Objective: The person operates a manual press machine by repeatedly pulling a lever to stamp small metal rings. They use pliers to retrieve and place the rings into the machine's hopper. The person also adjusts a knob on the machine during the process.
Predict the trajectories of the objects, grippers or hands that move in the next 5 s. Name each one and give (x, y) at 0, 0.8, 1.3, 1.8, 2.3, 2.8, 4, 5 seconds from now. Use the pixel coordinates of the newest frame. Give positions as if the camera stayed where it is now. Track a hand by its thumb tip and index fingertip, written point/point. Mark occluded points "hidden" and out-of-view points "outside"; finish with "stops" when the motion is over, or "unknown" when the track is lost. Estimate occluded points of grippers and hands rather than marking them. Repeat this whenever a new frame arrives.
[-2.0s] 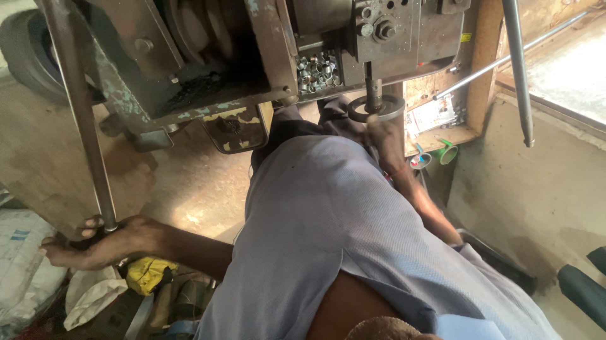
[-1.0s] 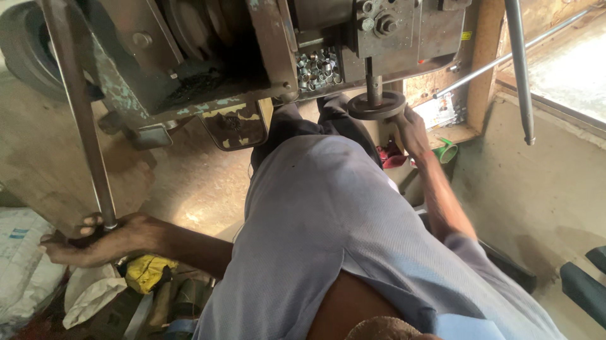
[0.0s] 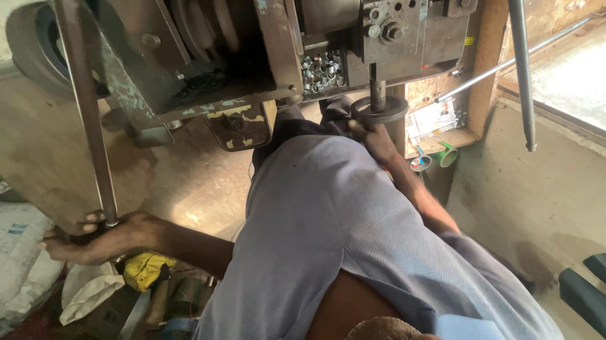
right hand: (361, 120)/(361, 120) (379, 117)/(368, 125) (358, 126)/(357, 122) (371, 126)/(371, 112) (405, 104)/(384, 105) (422, 95)/(392, 114) (365, 127)/(366, 118) (422, 98)/(390, 111)

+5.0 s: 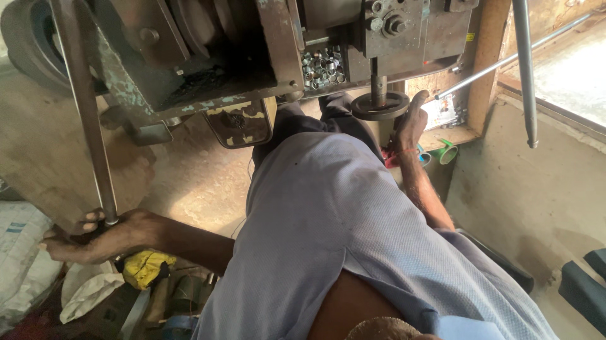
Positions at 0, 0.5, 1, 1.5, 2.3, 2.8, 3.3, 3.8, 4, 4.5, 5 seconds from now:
right hand: (426, 94)/(392, 107) (393, 117)/(384, 118) (362, 110)/(361, 106) (364, 118)/(358, 116) (392, 108)/(382, 117) (362, 128)/(358, 126) (365, 125)/(366, 115) (395, 106)/(383, 101) (423, 93)/(391, 97) (364, 116)/(363, 112) (359, 115)/(364, 113)

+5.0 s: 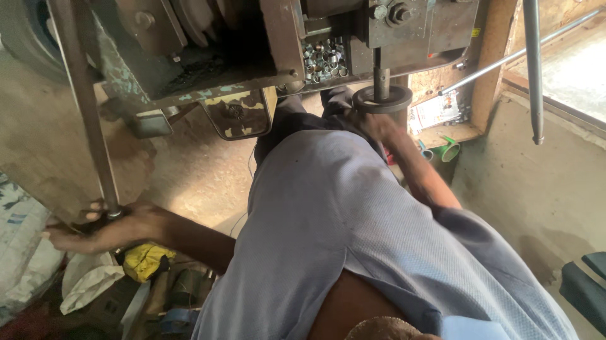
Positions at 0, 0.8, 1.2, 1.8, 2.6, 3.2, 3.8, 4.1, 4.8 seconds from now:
left hand: (61, 241)/(58, 217) (53, 241)/(44, 218) (59, 242)/(44, 224) (56, 240)/(57, 218) (53, 239)/(38, 221) (53, 239)/(38, 222) (55, 237)/(46, 215) (53, 233)/(45, 213) (55, 235)/(39, 220)
right hand: (362, 112)/(368, 110) (367, 115)/(364, 117) (431, 90)/(397, 97) (372, 107)/(369, 106) (372, 122)/(371, 119) (427, 91)/(394, 97) (363, 107)/(362, 109) (391, 118)/(382, 120) (389, 112)/(383, 109)

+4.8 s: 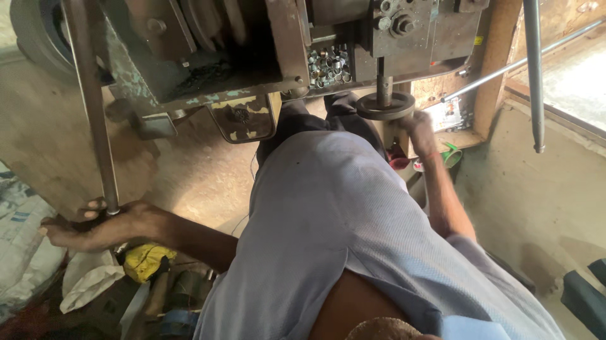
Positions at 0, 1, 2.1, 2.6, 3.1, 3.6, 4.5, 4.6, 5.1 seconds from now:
left hand: (56, 239)/(41, 223) (57, 241)/(40, 227) (54, 243)/(43, 222) (52, 243)/(41, 222) (59, 244)/(43, 227) (58, 242)/(54, 218) (52, 242)/(38, 222) (52, 242)/(38, 223) (54, 242)/(43, 222)
right hand: (389, 115)/(383, 111) (425, 99)/(394, 112) (369, 122)/(371, 113) (408, 101)/(385, 103) (415, 99)/(396, 116) (388, 125)/(381, 128) (361, 115)/(361, 113) (379, 109)/(368, 120) (429, 92)/(395, 105)

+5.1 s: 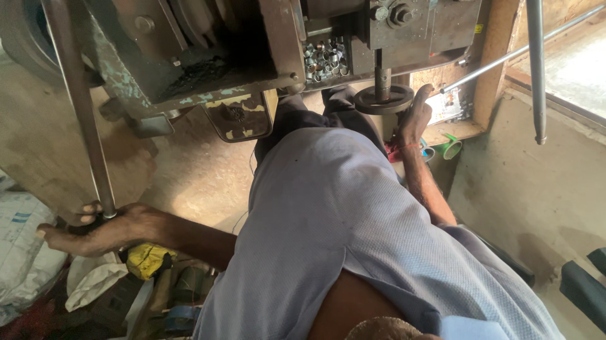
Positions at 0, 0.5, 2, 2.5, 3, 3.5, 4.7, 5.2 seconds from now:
left hand: (54, 242)/(43, 222) (57, 242)/(47, 220) (57, 245)/(42, 230) (57, 247)/(47, 223) (68, 245)/(58, 225) (53, 244)/(39, 227) (59, 244)/(46, 224) (67, 245)/(55, 224)
right hand: (431, 87)/(396, 100) (378, 100)/(375, 100) (431, 88)/(396, 95) (364, 107)/(362, 110) (362, 114)/(363, 106) (388, 114)/(382, 107) (360, 113)/(357, 115) (362, 110)/(363, 102)

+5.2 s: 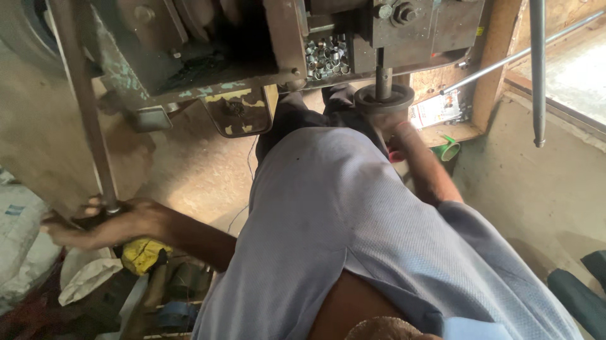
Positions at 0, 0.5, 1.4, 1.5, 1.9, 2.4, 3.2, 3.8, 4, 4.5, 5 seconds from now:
left hand: (65, 239)/(52, 218) (57, 238)/(45, 218) (57, 242)/(41, 224) (59, 243)/(43, 223) (55, 243)/(44, 221) (64, 240)/(51, 221) (57, 240)/(41, 223) (57, 240)/(49, 220) (57, 237)/(50, 215) (69, 236)/(53, 218) (58, 237)/(43, 220)
right hand: (364, 108)/(365, 100) (391, 112)/(395, 96) (435, 87)/(400, 103) (430, 91)/(402, 113) (392, 101)/(386, 102) (378, 103)/(374, 98) (417, 96)/(394, 96) (425, 91)/(396, 107) (362, 107)/(363, 102) (362, 111)/(365, 105) (393, 116)/(385, 111)

